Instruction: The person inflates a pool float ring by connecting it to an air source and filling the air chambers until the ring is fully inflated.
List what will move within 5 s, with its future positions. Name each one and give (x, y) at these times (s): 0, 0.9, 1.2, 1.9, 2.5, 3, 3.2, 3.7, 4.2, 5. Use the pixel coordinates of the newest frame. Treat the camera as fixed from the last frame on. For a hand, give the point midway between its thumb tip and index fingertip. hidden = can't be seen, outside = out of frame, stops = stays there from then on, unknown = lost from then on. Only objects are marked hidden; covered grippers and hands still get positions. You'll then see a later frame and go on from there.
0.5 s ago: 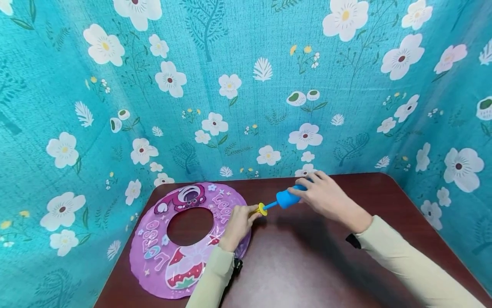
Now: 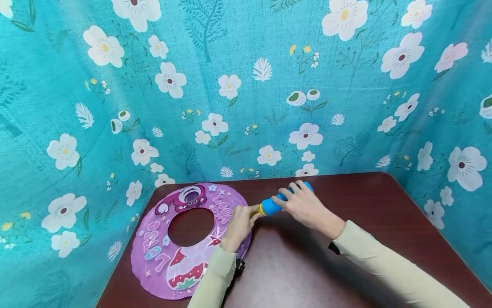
blue hand air pump with yellow nozzle: (276, 204) (277, 202) (284, 199) (275, 204) (299, 197) (276, 207) (285, 202) (298, 199) (274, 206) (309, 195)
right hand: (283, 205) (284, 203) (292, 200) (282, 206) (307, 197) (283, 207) (294, 204) (308, 198) (282, 207) (321, 194)

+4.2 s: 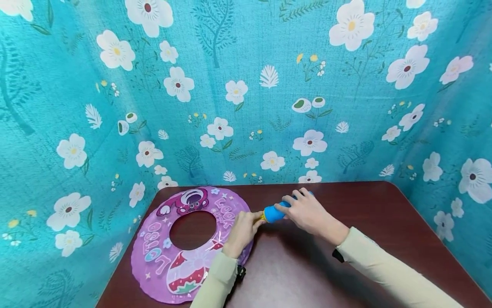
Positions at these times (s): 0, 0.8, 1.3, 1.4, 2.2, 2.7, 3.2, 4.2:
blue hand air pump with yellow nozzle: (278, 211) (313, 201) (284, 206) (280, 209) (313, 196) (294, 203) (276, 210) (286, 203)
right hand: (285, 212) (324, 201) (293, 208) (287, 209) (325, 196) (304, 204) (283, 212) (295, 204)

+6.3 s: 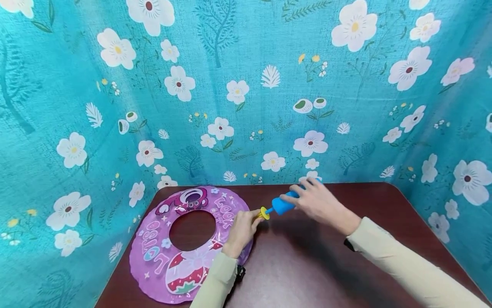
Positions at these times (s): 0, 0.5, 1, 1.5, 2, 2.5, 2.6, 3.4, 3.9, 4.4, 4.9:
blue hand air pump with yellow nozzle: (285, 203) (305, 195) (275, 207) (299, 198) (288, 202) (288, 205) (295, 202) (278, 209) (305, 199) (280, 210) (306, 202)
right hand: (293, 205) (316, 195) (281, 208) (308, 198) (295, 203) (296, 206) (304, 203) (285, 210) (312, 200) (286, 212) (315, 203)

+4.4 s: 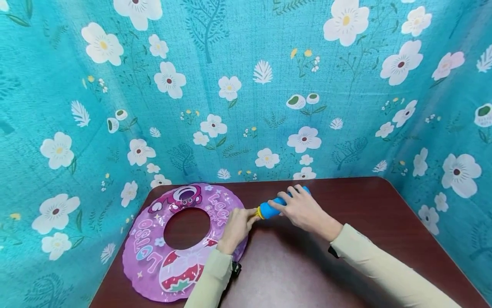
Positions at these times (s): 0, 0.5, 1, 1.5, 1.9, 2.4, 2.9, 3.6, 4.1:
blue hand air pump with yellow nozzle: (274, 207) (300, 199) (275, 206) (292, 202) (286, 203) (284, 203) (288, 204) (294, 201) (280, 206)
right hand: (280, 208) (309, 200) (281, 208) (300, 202) (294, 204) (290, 204) (296, 205) (303, 202) (286, 207)

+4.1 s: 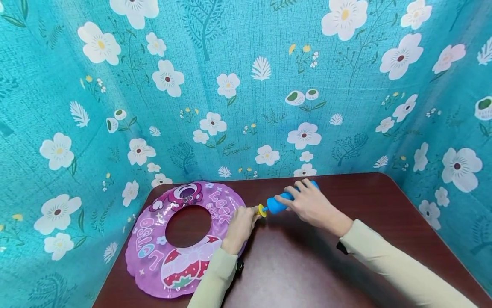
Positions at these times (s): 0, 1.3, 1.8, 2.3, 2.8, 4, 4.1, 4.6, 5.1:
blue hand air pump with yellow nozzle: (280, 203) (273, 207) (298, 198) (276, 207) (293, 203) (288, 206) (282, 207) (299, 204) (279, 209)
right hand: (287, 204) (279, 208) (307, 200) (282, 208) (300, 205) (296, 207) (290, 208) (309, 206) (287, 210)

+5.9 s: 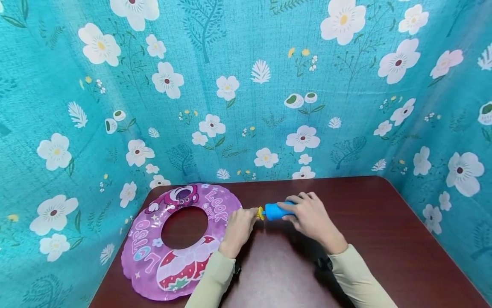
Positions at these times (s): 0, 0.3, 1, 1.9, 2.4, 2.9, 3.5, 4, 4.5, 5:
blue hand air pump with yellow nozzle: (278, 210) (288, 209) (280, 211) (285, 209) (287, 211) (274, 215) (290, 211) (275, 215) (281, 213) (288, 212)
right hand: (286, 212) (295, 209) (287, 211) (293, 210) (296, 211) (281, 215) (297, 212) (283, 216) (288, 214) (296, 212)

